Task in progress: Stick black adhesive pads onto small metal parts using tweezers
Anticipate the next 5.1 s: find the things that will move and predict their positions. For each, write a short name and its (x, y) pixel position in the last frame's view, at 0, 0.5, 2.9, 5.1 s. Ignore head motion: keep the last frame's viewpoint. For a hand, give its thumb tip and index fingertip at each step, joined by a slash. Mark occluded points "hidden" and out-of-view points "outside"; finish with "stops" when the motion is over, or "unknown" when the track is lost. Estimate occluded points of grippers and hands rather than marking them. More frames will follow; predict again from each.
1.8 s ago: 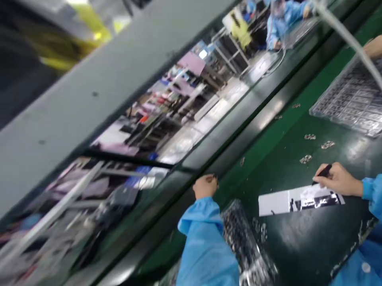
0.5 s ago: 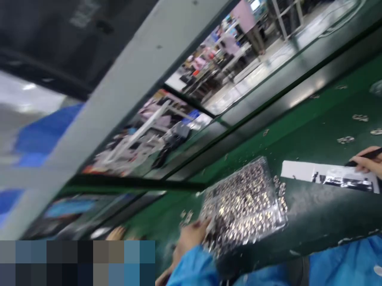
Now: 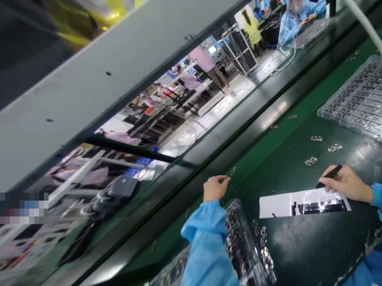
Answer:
black tweezers: (329, 176) (323, 178) (321, 178) (331, 169)
left hand: (229, 180)/(226, 181) (238, 171)/(232, 176) (277, 120)/(273, 122) (294, 268)/(294, 243)
right hand: (318, 181)/(322, 182) (314, 181)/(317, 184) (310, 183)/(311, 182) (321, 174)/(324, 170)

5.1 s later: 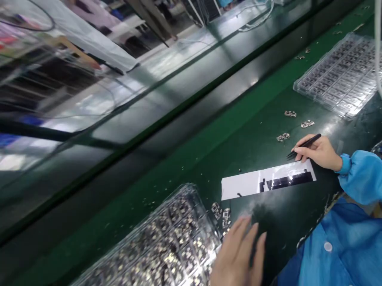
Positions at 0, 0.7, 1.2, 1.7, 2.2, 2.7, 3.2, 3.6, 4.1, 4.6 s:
black tweezers: (305, 145) (318, 148) (314, 150) (313, 149) (313, 149) (313, 149) (318, 144) (313, 120) (319, 113) (305, 128)
white backing strip with black pads: (269, 180) (269, 180) (268, 174) (266, 175) (264, 176) (261, 177) (263, 178) (267, 177) stops
small metal part: (283, 137) (283, 137) (283, 137) (283, 137) (283, 137) (283, 137) (283, 137) (281, 137) (265, 132) (277, 149)
left hand: (258, 248)/(260, 224) (302, 195)/(304, 185) (306, 183)/(304, 171) (306, 183)/(304, 172) (305, 183)/(304, 173) (305, 183)/(304, 173) (304, 185)/(305, 174) (278, 138)/(275, 134) (271, 137)/(259, 144) (282, 155)/(274, 151)
right hand: (294, 150)/(297, 147) (309, 155)/(311, 152) (305, 159)/(308, 154) (306, 158)/(308, 154) (306, 158)/(308, 155) (307, 158)/(308, 155) (310, 146)/(310, 148) (308, 117)/(306, 123) (319, 108)/(312, 115) (302, 124)/(300, 130)

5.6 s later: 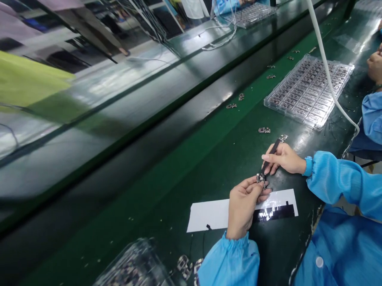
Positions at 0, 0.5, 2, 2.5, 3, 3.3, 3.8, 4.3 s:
black tweezers: (270, 156) (269, 157) (269, 153) (271, 153) (285, 150) (294, 174) (292, 177) (291, 165)
small metal part: (261, 180) (262, 179) (214, 154) (184, 165) stops
left hand: (264, 181)/(262, 178) (263, 182)/(261, 178) (215, 158)/(211, 161) unknown
right hand: (261, 158)/(266, 159) (259, 159)/(265, 160) (259, 158)/(260, 157) (261, 156)/(258, 153) (274, 160)/(276, 156) (287, 186)/(291, 181) (285, 191)/(288, 185) (282, 173)/(285, 171)

